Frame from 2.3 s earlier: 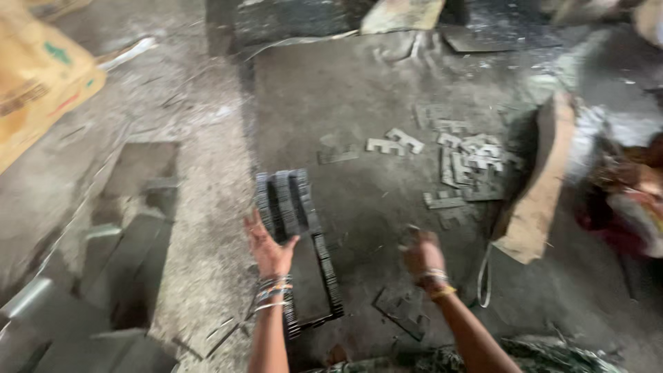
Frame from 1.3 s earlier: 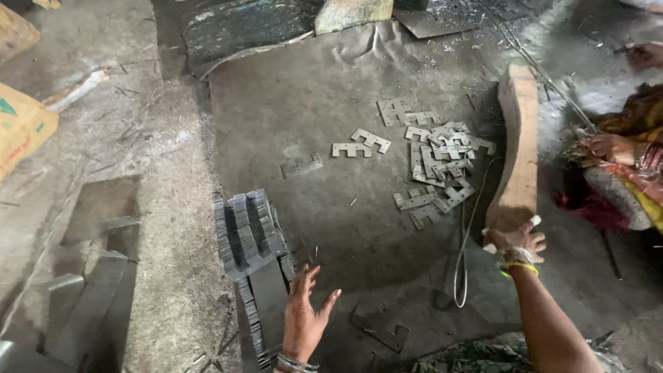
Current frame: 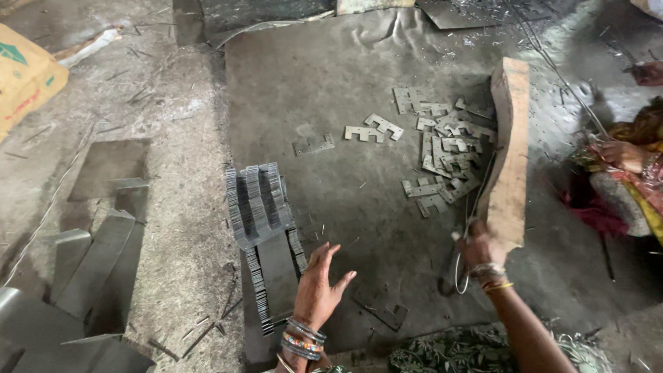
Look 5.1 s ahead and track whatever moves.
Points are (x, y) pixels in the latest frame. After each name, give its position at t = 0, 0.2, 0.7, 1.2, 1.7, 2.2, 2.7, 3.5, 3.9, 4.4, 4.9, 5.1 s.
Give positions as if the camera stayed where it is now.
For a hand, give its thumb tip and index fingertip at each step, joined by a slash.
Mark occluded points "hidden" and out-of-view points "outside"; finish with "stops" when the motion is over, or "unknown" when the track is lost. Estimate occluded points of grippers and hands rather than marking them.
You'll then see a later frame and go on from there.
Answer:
long metal wire tongs: (471, 216) (475, 217) (472, 217) (453, 234) (465, 221) (487, 156) (471, 184) (475, 195) (447, 181) (480, 191) (424, 167) (421, 202)
left hand: (352, 272)/(334, 244) (356, 279)/(339, 251) (361, 292)/(346, 261) (368, 298)/(353, 266) (368, 300)/(354, 270) (361, 301)/(348, 271) (363, 307)/(350, 277) (367, 318)/(353, 285) (362, 317)/(349, 285) (364, 329)/(350, 296) (360, 328)/(346, 295) (361, 333)/(349, 302)
right hand: (454, 237)/(482, 224) (449, 256)/(472, 254) (444, 250)/(471, 247) (428, 269)/(437, 256) (478, 255)/(468, 262) (479, 185)/(492, 184) (450, 212)/(461, 207) (470, 220)/(474, 208) (431, 200)/(441, 199) (472, 226)/(475, 214) (419, 182)/(423, 171) (430, 241)/(432, 227)

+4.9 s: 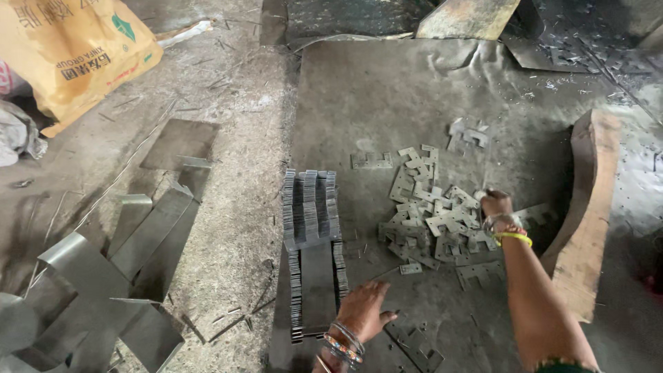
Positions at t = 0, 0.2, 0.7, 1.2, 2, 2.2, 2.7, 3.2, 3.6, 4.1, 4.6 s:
long metal wire tongs: (485, 178) (475, 213) (462, 261) (467, 299) (529, 342) (546, 314) (567, 291) (540, 234) (519, 275) (518, 363) (516, 252)
left hand: (394, 318)/(384, 283) (394, 323)/(386, 290) (396, 325)/(387, 292) (402, 335)/(393, 299) (402, 341)/(392, 307) (400, 343)/(392, 308) (405, 335)/(398, 301) (402, 326)/(397, 295) (404, 308)/(390, 281) (370, 276)/(355, 267) (410, 305)/(395, 290)
right hand: (477, 191)/(483, 182) (478, 252)/(482, 240) (470, 286)/(479, 268) (502, 347)/(502, 326) outside outside/(602, 365) (596, 348)/(592, 331) (531, 254)/(541, 250) (537, 330)/(546, 304) outside (529, 299)/(535, 281)

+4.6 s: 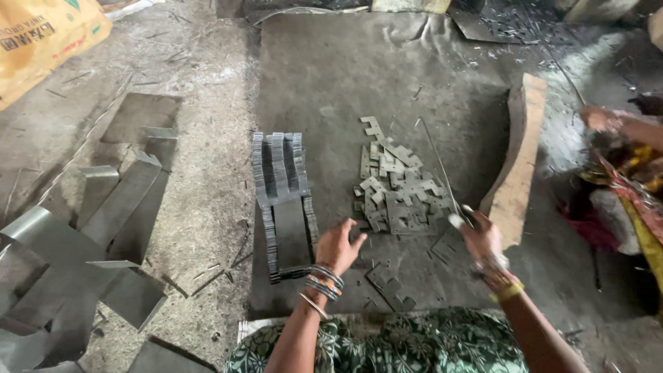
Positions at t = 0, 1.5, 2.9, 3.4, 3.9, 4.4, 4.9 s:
long metal wire tongs: (445, 181) (502, 268) (461, 222) stops
left hand: (365, 235)/(353, 224) (374, 257)/(363, 239) (367, 231)/(367, 230) (358, 226)/(360, 232) (357, 232)/(355, 232) (340, 219)/(356, 229) (332, 221)/(351, 223)
right hand: (458, 220)/(463, 207) (524, 318)/(529, 289) (400, 259)/(385, 240) (404, 250)/(401, 234) (385, 256)/(386, 243) (370, 246)/(386, 223) (386, 226)/(389, 216)

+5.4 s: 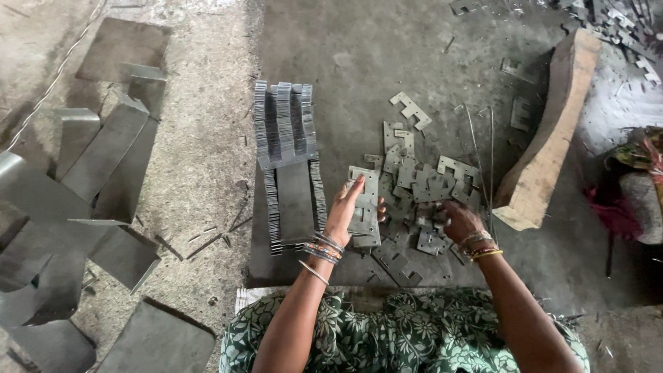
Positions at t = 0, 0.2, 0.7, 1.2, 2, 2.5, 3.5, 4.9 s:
left hand: (360, 177)/(370, 186) (362, 178)/(369, 187) (364, 182)/(367, 184) (368, 183)/(372, 190) (355, 175)/(375, 187) (364, 178)/(362, 181) (337, 173)/(354, 173) (357, 179)/(372, 182)
right hand: (447, 226)/(439, 203) (444, 225)/(440, 199) (436, 220)/(440, 202) (425, 232)/(409, 219) (397, 217)/(403, 181) (423, 219)/(432, 202) (390, 214)/(392, 194) (423, 234)/(429, 221)

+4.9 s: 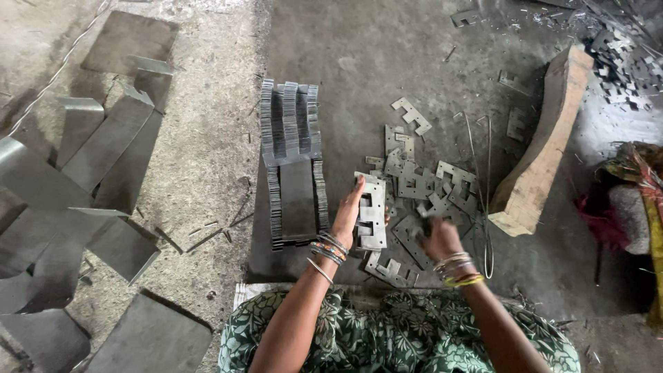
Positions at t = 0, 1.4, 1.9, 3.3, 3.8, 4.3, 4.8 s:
left hand: (359, 179)/(373, 183) (353, 177)/(365, 182) (358, 175)/(380, 191) (365, 193)/(364, 192) (374, 198)/(371, 190) (369, 190)/(371, 187) (372, 190)/(372, 188)
right hand: (420, 237)/(426, 224) (414, 221)/(412, 208) (449, 208)/(457, 190) (431, 298)/(424, 281) (435, 289)/(426, 284) (444, 207)/(443, 194) (427, 220)/(415, 206)

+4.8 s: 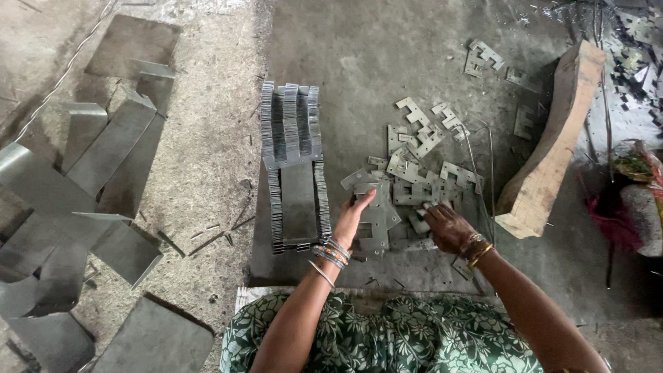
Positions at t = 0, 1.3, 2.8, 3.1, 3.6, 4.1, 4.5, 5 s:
left hand: (372, 194)/(373, 191) (364, 195)/(373, 188) (368, 191)/(371, 187) (359, 188)/(365, 184) (372, 192)/(371, 193) (375, 193)/(376, 185) (369, 189)/(367, 184) (363, 189)/(362, 184)
right hand: (430, 224)/(418, 210) (420, 203)/(426, 181) (424, 189)/(426, 176) (422, 189)/(416, 176) (386, 225)/(388, 204) (389, 214)/(392, 203) (410, 226)/(411, 209) (440, 207)/(453, 201)

